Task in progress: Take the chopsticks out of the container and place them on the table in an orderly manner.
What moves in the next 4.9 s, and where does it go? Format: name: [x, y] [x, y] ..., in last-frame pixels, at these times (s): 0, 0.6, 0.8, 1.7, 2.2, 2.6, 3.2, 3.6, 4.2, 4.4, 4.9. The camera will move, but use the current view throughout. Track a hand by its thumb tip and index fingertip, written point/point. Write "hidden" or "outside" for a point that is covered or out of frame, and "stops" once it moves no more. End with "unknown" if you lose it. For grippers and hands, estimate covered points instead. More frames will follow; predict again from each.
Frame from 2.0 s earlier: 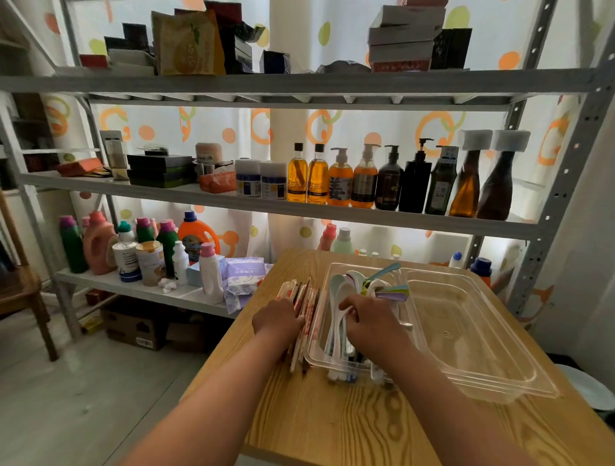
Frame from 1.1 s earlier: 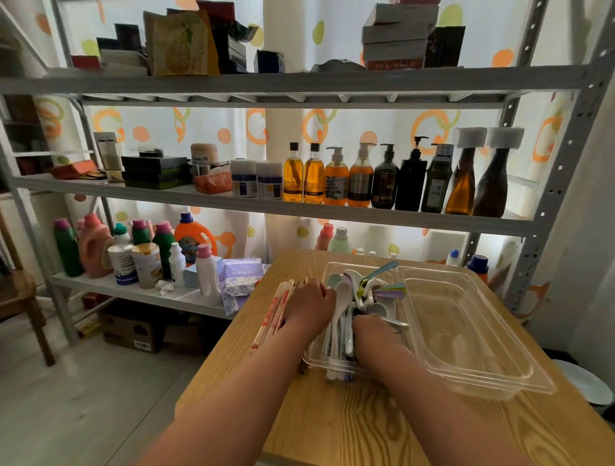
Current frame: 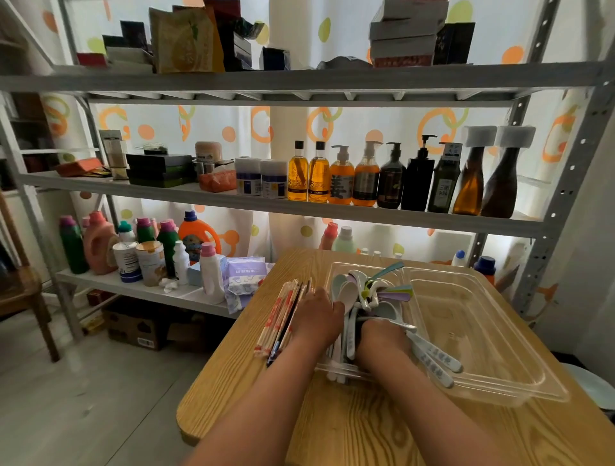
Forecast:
black chopstick with blue end: hidden hidden hidden [370, 265] [324, 281] [300, 290] [313, 331] [313, 335] hidden hidden hidden
left hand: [336, 297]/[326, 297] [334, 296]/[327, 299] [332, 293]/[326, 300] [349, 261]/[352, 288] [332, 252]/[336, 269] [307, 295]/[296, 309] [314, 321]/[300, 315] [311, 295]/[306, 301] [336, 295]/[329, 294] stops
right hand: [366, 327]/[366, 328] [358, 334]/[357, 323] [363, 324]/[365, 330] [373, 231]/[374, 228] [330, 284]/[314, 268] [339, 307]/[330, 312] [373, 331]/[368, 321] [357, 324]/[353, 323] [351, 339]/[351, 334] [348, 339]/[349, 333] [352, 332]/[352, 330]

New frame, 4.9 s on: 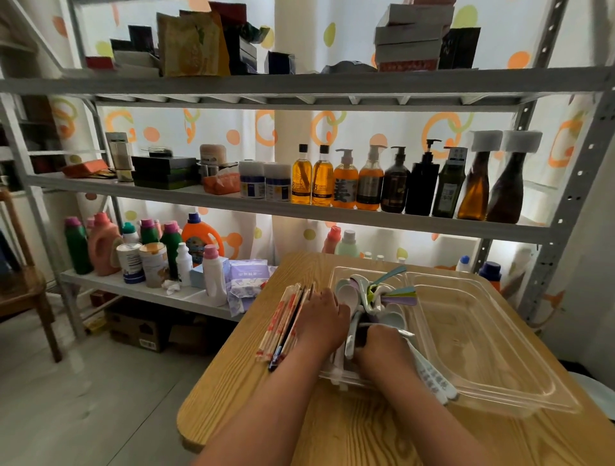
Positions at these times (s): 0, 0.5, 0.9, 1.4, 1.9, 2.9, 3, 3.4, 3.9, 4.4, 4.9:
black chopstick with blue end: hidden hidden [388, 310] [382, 298] [362, 266] [308, 322] [309, 323] [312, 333] hidden hidden hidden
left hand: [340, 299]/[333, 299] [342, 300]/[334, 300] [341, 300]/[334, 299] [336, 290]/[334, 294] [349, 266]/[355, 295] [314, 313]/[302, 314] [315, 315]/[304, 314] [319, 320]/[308, 312] [334, 291]/[319, 288] [347, 299]/[330, 285] [351, 304]/[334, 288]
right hand: [355, 338]/[355, 335] [363, 333]/[359, 332] [382, 308]/[388, 304] [390, 264]/[395, 251] [376, 242]/[365, 226] [370, 311]/[348, 305] [371, 314]/[349, 308] [357, 323]/[343, 324] [375, 360]/[372, 359] [390, 348]/[384, 335] [378, 353]/[379, 341]

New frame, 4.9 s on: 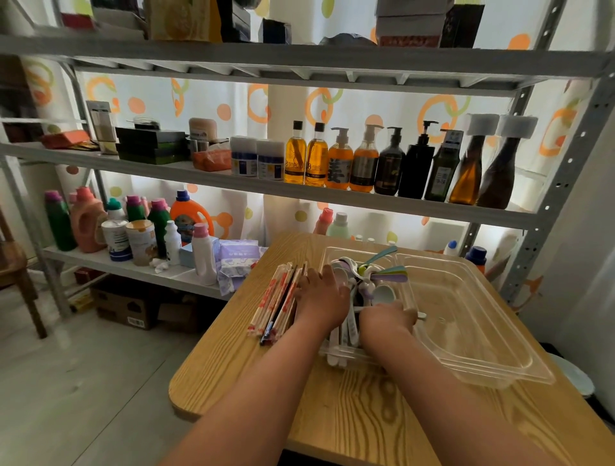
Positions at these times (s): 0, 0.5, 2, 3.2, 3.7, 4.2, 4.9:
dark brown chopstick: hidden hidden hidden [371, 291] [383, 283] [401, 264] [348, 233]
left hand: [342, 282]/[326, 267] [342, 285]/[327, 268] [345, 289]/[331, 269] [343, 275]/[331, 274] [339, 273]/[331, 273] [332, 259]/[332, 265] [347, 222]/[359, 247]
right hand: [368, 329]/[369, 318] [367, 333]/[366, 320] [372, 339]/[368, 336] [387, 304]/[387, 291] [424, 259]/[414, 251] [436, 221]/[430, 203] [361, 224]/[352, 215]

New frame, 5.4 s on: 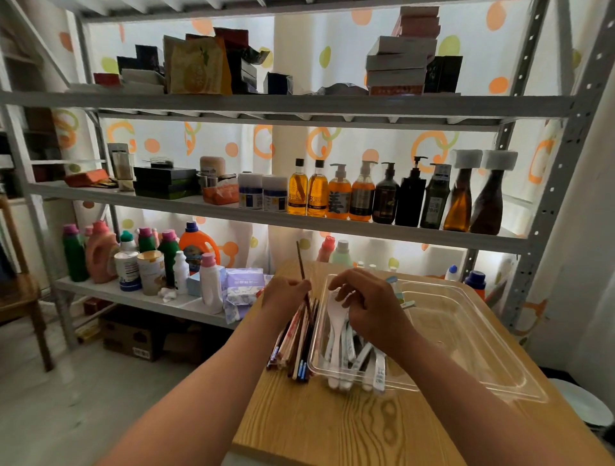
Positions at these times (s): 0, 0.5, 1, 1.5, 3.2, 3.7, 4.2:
dark brown chopstick: [305, 282] [295, 324] hidden hidden hidden hidden hidden
left hand: [309, 277]/[308, 296] [298, 318]/[285, 315] [304, 306]/[292, 299] [337, 312]/[318, 297] [340, 315]/[323, 297] [339, 316]/[322, 298] [343, 316]/[325, 308]
right hand: [351, 295]/[331, 289] [366, 315]/[342, 313] [378, 351]/[368, 359] [375, 348]/[365, 341] unknown

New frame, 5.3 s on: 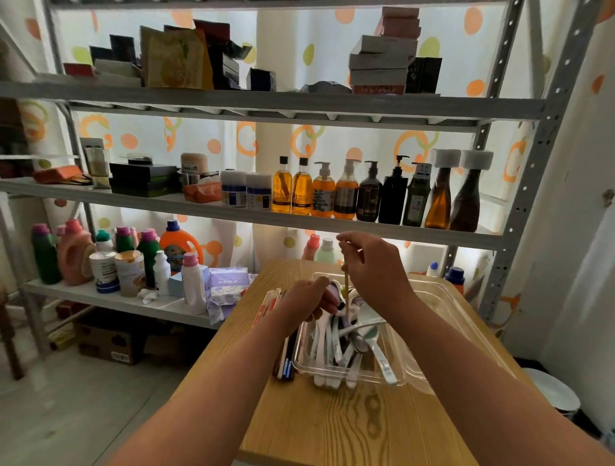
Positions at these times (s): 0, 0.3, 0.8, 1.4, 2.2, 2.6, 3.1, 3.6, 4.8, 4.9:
light wooden chopstick: [347, 283] [331, 264] [300, 299] [277, 322] hidden hidden hidden hidden hidden hidden
left hand: [327, 277]/[337, 304] [328, 254]/[341, 276] [304, 272]/[309, 284] [280, 318]/[266, 315] [278, 321]/[264, 314] [280, 319]/[266, 315] [313, 299]/[298, 296] [325, 309]/[307, 296] [312, 315]/[304, 296] [312, 316]/[304, 296]
right hand: [344, 239]/[338, 230] [340, 250]/[330, 241] [313, 293]/[300, 280] [345, 293]/[335, 282] [386, 332]/[381, 329] [387, 333]/[382, 325] [372, 345]/[380, 324] [374, 347]/[381, 326] [360, 342]/[378, 319] [361, 339]/[386, 316]

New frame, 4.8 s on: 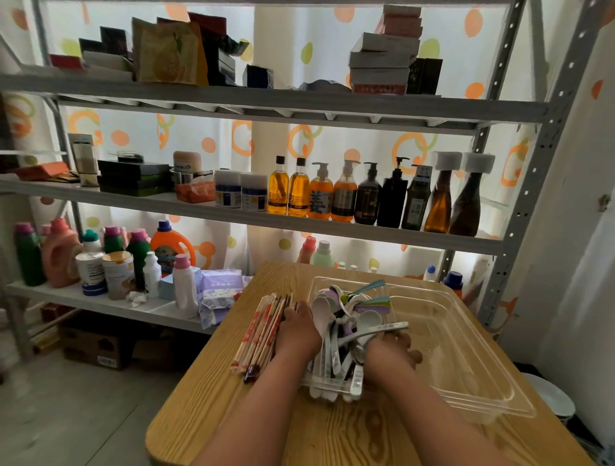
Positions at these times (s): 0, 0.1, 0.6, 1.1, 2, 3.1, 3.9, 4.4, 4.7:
light wooden chopstick: hidden hidden hidden [392, 309] [316, 282] [261, 341] hidden hidden hidden
left hand: [309, 324]/[301, 303] [310, 324]/[301, 303] [308, 322]/[310, 317] [313, 319]/[311, 318] [320, 275]/[325, 294] [260, 326]/[248, 331] [333, 320]/[322, 302] [331, 327]/[322, 303] [331, 326]/[321, 302]
right hand: [361, 353]/[379, 328] [361, 350]/[387, 325] [372, 338]/[382, 323] [400, 285]/[403, 284] [318, 307]/[311, 290] [332, 314]/[324, 307] [348, 351]/[348, 361] [370, 348]/[359, 339] [356, 344]/[349, 341]

